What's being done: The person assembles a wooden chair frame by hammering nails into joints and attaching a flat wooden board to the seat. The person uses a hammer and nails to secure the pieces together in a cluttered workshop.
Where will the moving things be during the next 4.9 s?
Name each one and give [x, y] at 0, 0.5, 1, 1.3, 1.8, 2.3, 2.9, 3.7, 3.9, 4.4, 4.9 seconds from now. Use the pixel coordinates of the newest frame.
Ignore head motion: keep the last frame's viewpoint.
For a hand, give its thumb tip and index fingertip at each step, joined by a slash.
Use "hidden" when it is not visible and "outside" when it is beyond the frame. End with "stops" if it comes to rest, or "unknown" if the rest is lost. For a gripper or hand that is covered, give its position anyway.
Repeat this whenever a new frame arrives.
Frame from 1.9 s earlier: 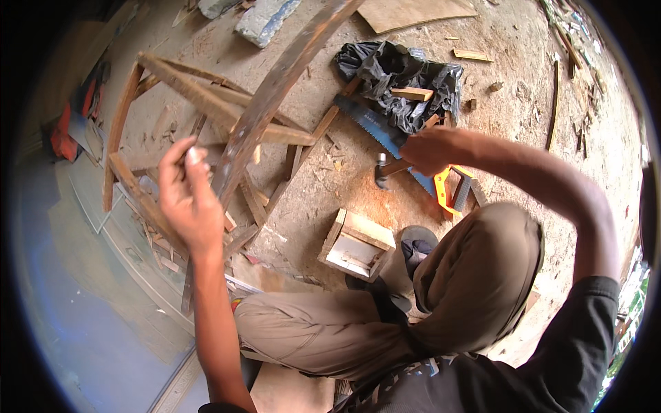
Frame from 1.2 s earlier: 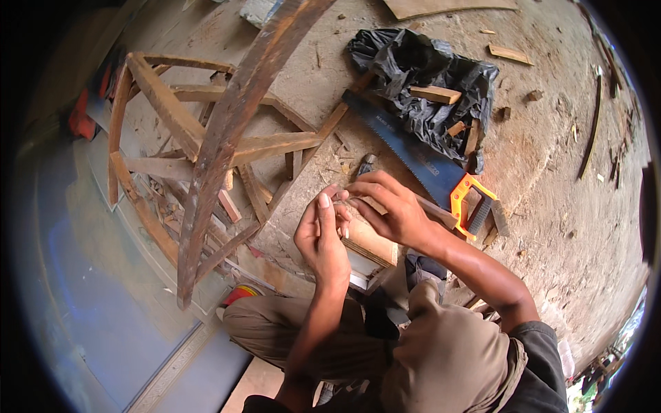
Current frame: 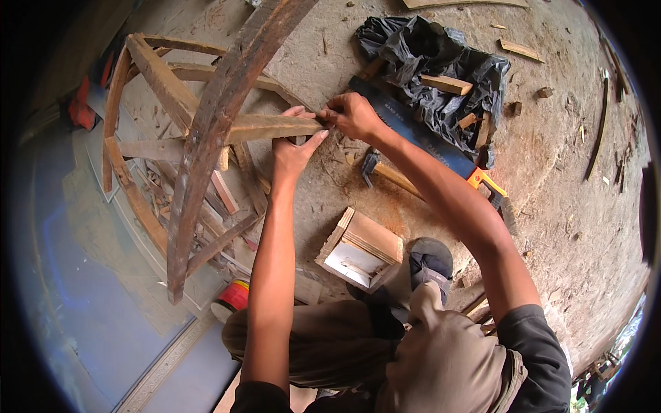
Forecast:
claw hammer with wooden handle: [393, 176] [393, 176] [393, 176] [393, 176] [393, 176] [393, 176] [393, 176] [358, 121] stops
left hand: [330, 137]/[309, 108] [304, 120]/[310, 114] [314, 116]/[319, 116] [318, 117]/[322, 117] [323, 122]/[324, 117] [323, 122]/[321, 120] [326, 124]/[325, 120] [326, 124]/[324, 120] [325, 123]/[323, 120] [324, 125]/[323, 120] [312, 114]/[320, 107]
right hand: [324, 114]/[327, 114] [321, 117]/[324, 119] [325, 111]/[328, 115] [325, 112]/[329, 116] [330, 112]/[334, 112] [325, 114]/[328, 118] [358, 156]/[367, 148] [366, 134]/[366, 125] [362, 132]/[363, 127] [364, 128]/[366, 128] [366, 127]/[367, 125]

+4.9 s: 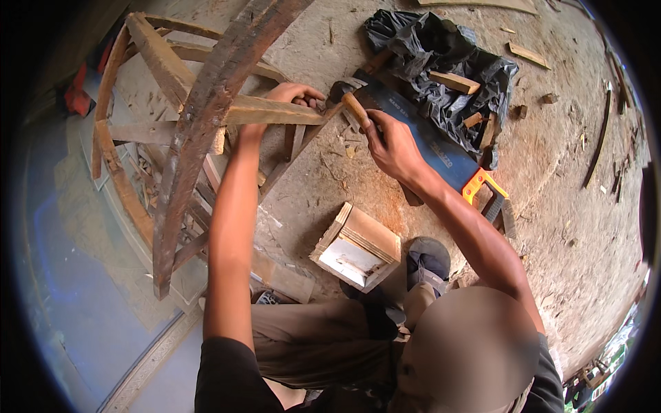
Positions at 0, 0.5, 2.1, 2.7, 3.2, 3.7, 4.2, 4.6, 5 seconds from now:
claw hammer with wooden handle: [357, 112] [361, 111] [354, 111] [363, 108] [383, 94] [354, 116] [350, 125] [369, 139] [365, 174]
wooden chair frame: [198, 114] [201, 121] [203, 127] [202, 129] [202, 129] [202, 126] [202, 129] [202, 128] [196, 121]
left hand: [310, 106]/[317, 99] [320, 130]/[304, 118] [322, 130]/[303, 124] [320, 129]/[304, 125] [320, 128]/[305, 123] [321, 128]/[303, 122] [319, 129]/[304, 125] [320, 128]/[301, 123] [296, 93]/[280, 91]
right hand: [367, 120]/[367, 119] [365, 124]/[367, 120] [356, 127]/[359, 122] [365, 125]/[367, 112] [373, 115]/[379, 92] [352, 135]/[356, 104] [349, 148]/[350, 121] [379, 164]/[378, 138] [375, 173]/[377, 145]

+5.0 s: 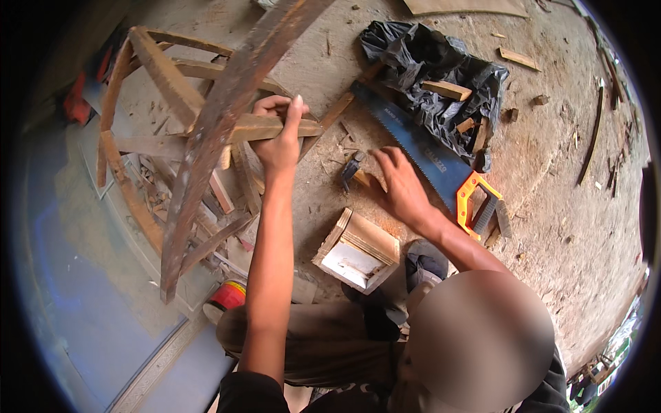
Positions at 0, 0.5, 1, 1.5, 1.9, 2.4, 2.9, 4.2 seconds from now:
claw hammer with wooden handle: [362, 180] [377, 188] [377, 188] [377, 188] [377, 188] [377, 188] [367, 178] outside
wooden chair frame: [202, 132] [154, 153] [108, 180] hidden [66, 217] [142, 190] [128, 203] [141, 171]
blue hand saw with orange handle: [434, 160] [404, 123] [488, 109] [466, 77] stops
left hand: [296, 105]/[281, 103] [177, 75]/[195, 110] [44, 148]/[66, 156] [25, 237]/[33, 245] [81, 214]/[94, 214] [128, 236]/[149, 221] [129, 193]/[157, 209] [146, 171]/[173, 193]
right hand: [373, 179]/[374, 152] [410, 157]/[431, 118] [451, 96]/[473, 37] unknown

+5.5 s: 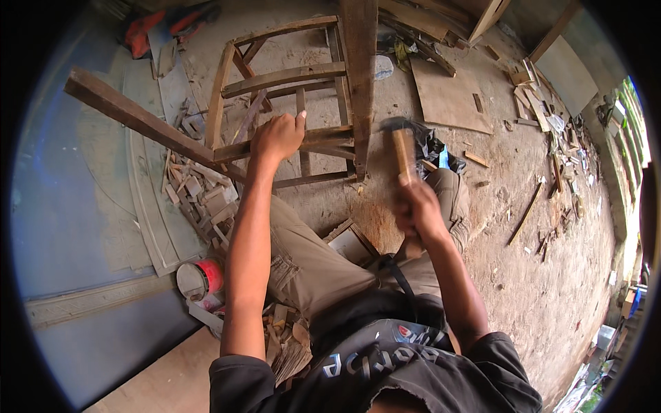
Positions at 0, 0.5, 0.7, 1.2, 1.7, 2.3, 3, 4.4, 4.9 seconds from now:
claw hammer with wooden handle: [405, 160] [439, 195] [356, 212] [325, 188] [361, 202] [431, 200] [440, 185] [415, 185] [402, 184]
wooden chair frame: [287, 114] [284, 113] [286, 113] [286, 111] [285, 112] [290, 106] [320, 97] [284, 113] [284, 113]
left hand: [303, 109]/[287, 134] [302, 114]/[283, 138] [305, 113]/[286, 138] [306, 112]/[289, 135] [302, 111]/[286, 131] [335, 138]/[327, 128] [357, 121]/[347, 79] [259, 92]/[260, 92] [273, 94]/[267, 108]
right hand: [405, 177]/[395, 180] [423, 209]/[420, 207] [367, 249]/[371, 222] [340, 215]/[348, 183] [362, 234]/[372, 204] [386, 224]/[391, 224] [389, 212]/[388, 218] [388, 205]/[388, 212] [387, 200]/[387, 210]

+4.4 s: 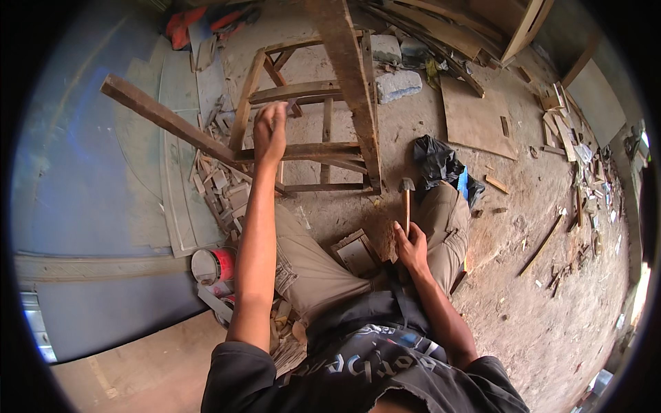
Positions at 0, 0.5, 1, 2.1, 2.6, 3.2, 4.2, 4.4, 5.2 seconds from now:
claw hammer with wooden handle: [406, 210] [408, 203] [405, 86] [386, 67] [374, 67] [402, 192] [409, 205] stops
wooden chair frame: [308, 126] [308, 126] [310, 124] [316, 124] [309, 128] [311, 123] [350, 101] [330, 105] [317, 109]
square plywood board: [478, 119] [478, 119] [478, 119] [478, 119] [478, 119] [478, 119] [505, 118] [483, 118] [519, 145]
left hand: [282, 105]/[286, 104] [297, 107]/[292, 119] [255, 84]/[234, 87] [255, 89]/[250, 111] [250, 93]/[238, 103] [314, 130]/[305, 147] [329, 136]/[328, 126] [314, 143]/[304, 143] [315, 132]/[310, 144]
right hand: [397, 224]/[397, 231] [397, 219]/[397, 228] [383, 97]/[400, 110] [374, 77]/[385, 97] [361, 75]/[377, 85] [394, 197]/[401, 204] [489, 134]/[489, 149] [462, 132]/[460, 139] [547, 190]/[540, 189]

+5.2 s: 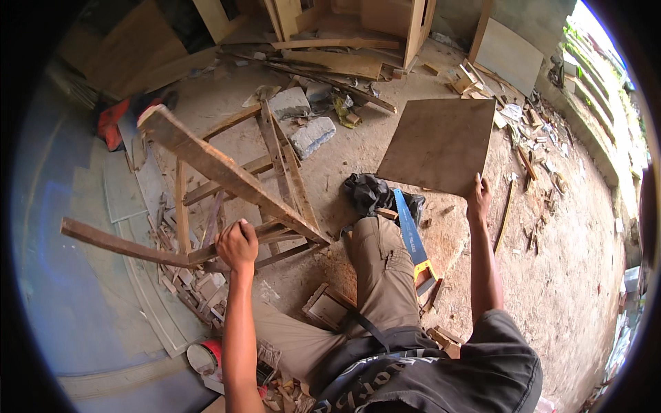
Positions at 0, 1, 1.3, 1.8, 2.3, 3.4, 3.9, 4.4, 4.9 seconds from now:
wooden chair frame: [240, 196] [235, 245] [235, 245] [235, 245] [235, 245] [233, 249] [248, 240] [240, 245] [241, 245]
square plywood board: [439, 145] [218, 138] [218, 177] [222, 170] [219, 169] [228, 174] [234, 178] [224, 179] [223, 181]
left hand: [244, 220]/[244, 230] [225, 248]/[203, 237] [231, 230]/[211, 217] [147, 281]/[151, 267] [169, 223]/[174, 224] [182, 254]/[193, 255] [179, 251]/[185, 243] [188, 242]/[179, 237] [189, 240]/[187, 241]
right hand: [479, 174]/[473, 176] [307, 139]/[304, 144] [302, 159]/[306, 164] [297, 157]/[297, 157] [281, 172]/[288, 159] [302, 168]/[299, 166] [291, 164]/[304, 173] [288, 164]/[300, 168] [293, 169]/[293, 169]

